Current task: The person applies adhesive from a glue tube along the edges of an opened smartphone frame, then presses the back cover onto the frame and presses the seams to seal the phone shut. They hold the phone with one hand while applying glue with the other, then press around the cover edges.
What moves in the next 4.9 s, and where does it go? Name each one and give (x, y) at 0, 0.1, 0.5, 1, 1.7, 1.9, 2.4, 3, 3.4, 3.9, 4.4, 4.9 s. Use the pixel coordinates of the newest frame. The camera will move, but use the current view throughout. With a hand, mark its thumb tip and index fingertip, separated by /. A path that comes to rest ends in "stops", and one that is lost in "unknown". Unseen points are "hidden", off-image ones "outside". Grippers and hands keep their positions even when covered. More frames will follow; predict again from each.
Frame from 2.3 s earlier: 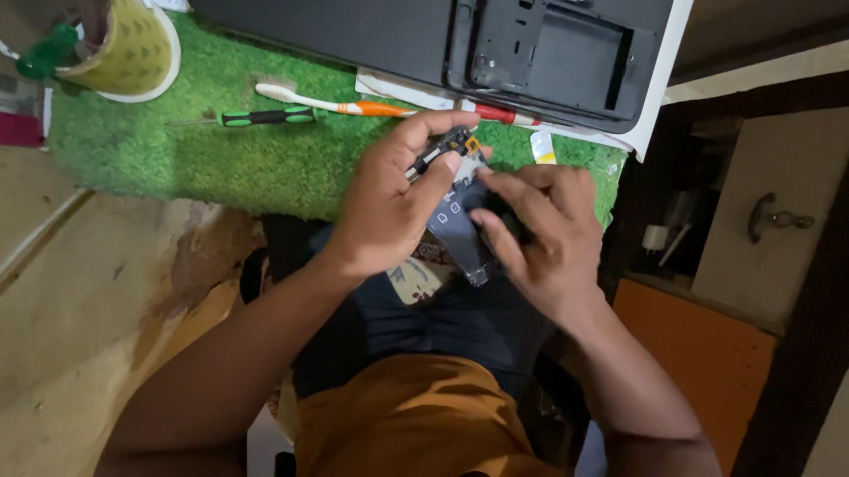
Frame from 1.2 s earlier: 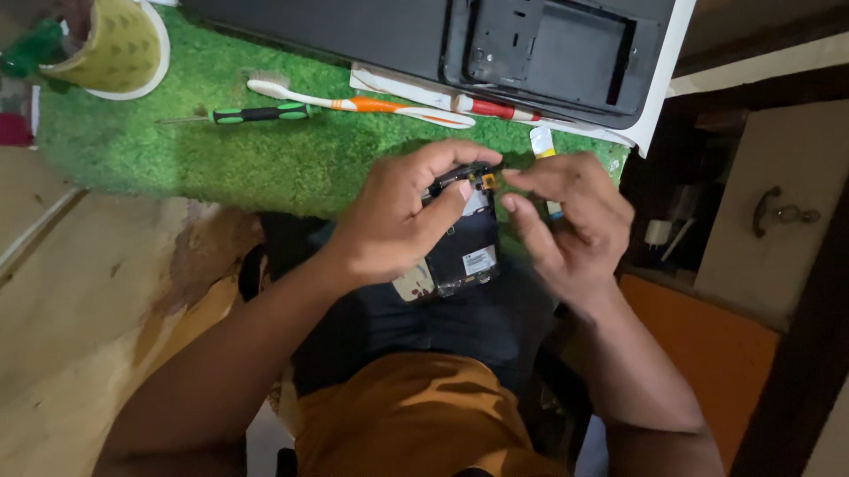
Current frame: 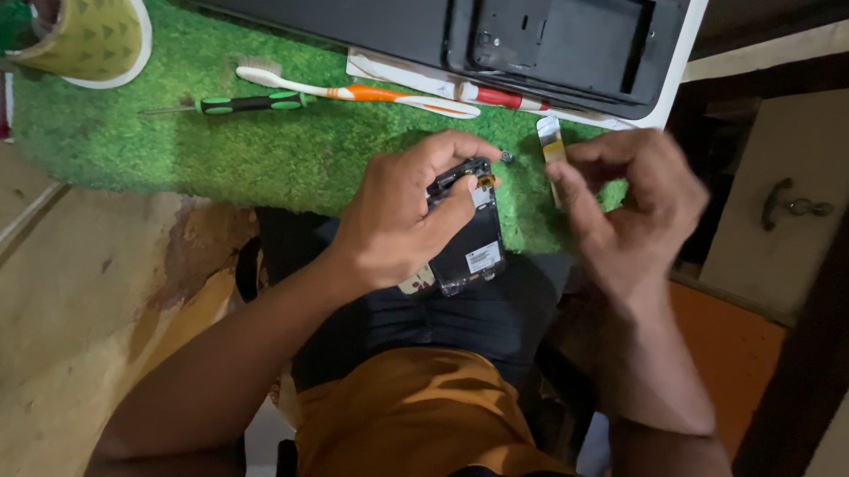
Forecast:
flat metal pry tool with white, yellow and blue label: (554, 162) (554, 158) (555, 165) (523, 215) (526, 214) (528, 213) (525, 215) (528, 206) (531, 203) (530, 205) (529, 209) (525, 215)
right hand: (550, 161)/(571, 153) (543, 185)/(589, 152) (550, 182)/(577, 167) (521, 224)/(522, 182) (523, 223)/(526, 178) (524, 221)/(528, 176) (523, 223)/(520, 180) (525, 207)/(530, 190) (526, 207)/(528, 190) (524, 207)/(528, 193) (515, 207)/(519, 192) (509, 209)/(514, 191)

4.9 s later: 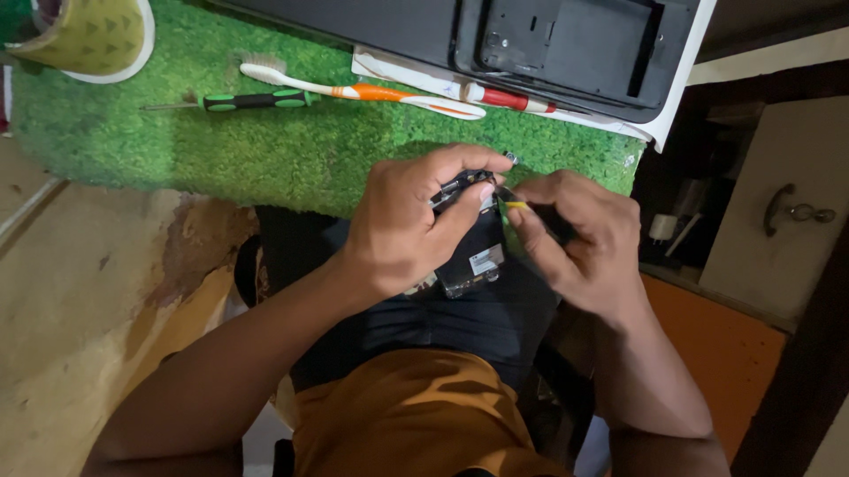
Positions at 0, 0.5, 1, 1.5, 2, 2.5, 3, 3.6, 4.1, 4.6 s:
flat metal pry tool with white, yellow and blue label: (531, 217) (520, 217) (520, 213) (527, 216) (546, 208) (569, 187) (597, 174) (559, 197) (566, 195) (600, 174)
left hand: (487, 190)/(503, 159) (487, 191)/(510, 176) (487, 194)/(504, 182) (491, 201)/(499, 179) (497, 217)/(500, 174) (486, 199)/(497, 164) (476, 198)/(497, 159) (468, 183)/(487, 159) (477, 180)/(479, 145) (478, 179)/(484, 166)
right hand: (514, 211)/(519, 193) (513, 217)/(515, 200) (510, 212)/(512, 198) (517, 210)/(512, 191) (526, 204)/(525, 190) (565, 190)/(566, 160) (598, 181)/(612, 166) (575, 187)/(600, 187) (585, 181)/(586, 176) (590, 182)/(606, 167)

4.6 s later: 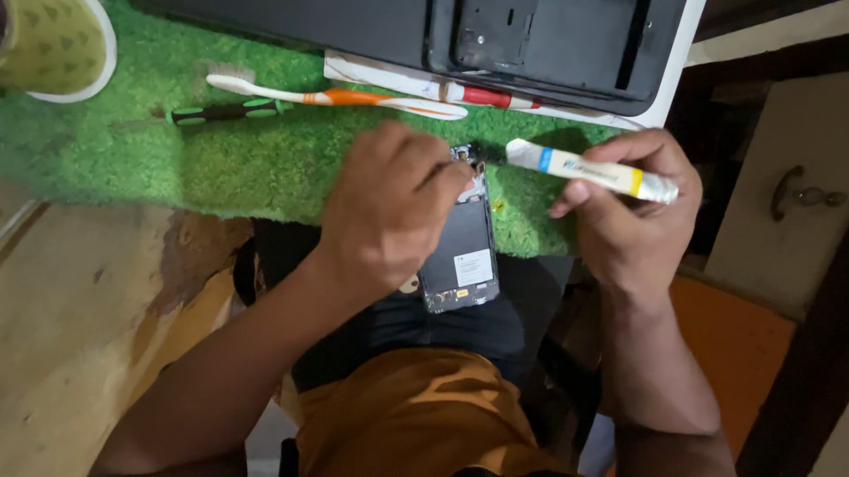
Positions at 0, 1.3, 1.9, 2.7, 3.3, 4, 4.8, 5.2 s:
flat metal pry tool with white, yellow and blue label: (590, 171) (530, 212) (524, 220) (517, 219) (518, 219) (513, 214) stops
left hand: (462, 182)/(466, 168) (450, 234)/(458, 175) (453, 229)/(458, 169) (452, 231)/(457, 162) stops
right hand: (579, 180)/(596, 163) (501, 204)/(516, 193) (498, 196)/(520, 212) (499, 199)/(508, 203) (500, 198)/(511, 200) (499, 197)/(505, 191) (497, 203)/(498, 194) (496, 206)/(499, 199)

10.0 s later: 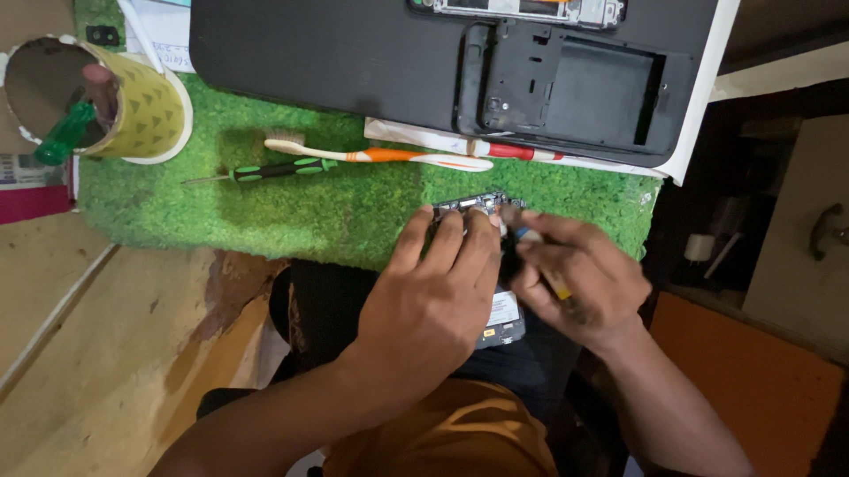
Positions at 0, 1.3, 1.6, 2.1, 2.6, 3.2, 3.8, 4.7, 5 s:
flat metal pry tool with white, yellow and blue label: (543, 262) (577, 243) (564, 246) (571, 244) (567, 241) stops
right hand: (512, 249)/(528, 248) (544, 238)/(567, 224) (533, 242)/(558, 226) (541, 239)/(562, 224) (535, 239)/(561, 223) (531, 239)/(561, 229) stops

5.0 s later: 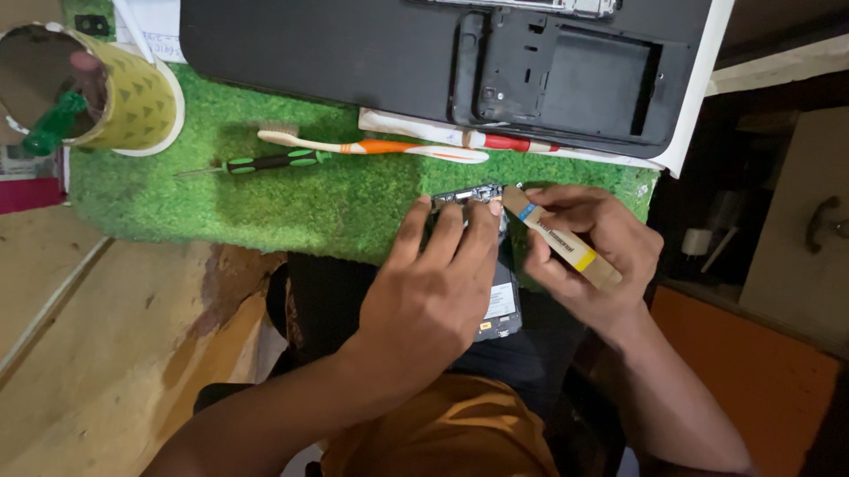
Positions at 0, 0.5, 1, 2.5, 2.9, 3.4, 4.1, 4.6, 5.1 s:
flat metal pry tool with white, yellow and blue label: (558, 237) (554, 234) (553, 237) (554, 239) (554, 240) (555, 241) (542, 255) (540, 254) (559, 245)
left hand: (480, 268)/(486, 200) (480, 275)/(484, 207) (475, 275)/(484, 207) (462, 263)/(481, 201) stops
right hand: (527, 232)/(551, 221) (525, 228)/(551, 218) (521, 229)/(547, 219) (523, 232)/(551, 221) (524, 233)/(550, 223) (522, 234)/(549, 224) (512, 239)/(534, 234) (510, 242)/(535, 235) (531, 230)/(558, 228)

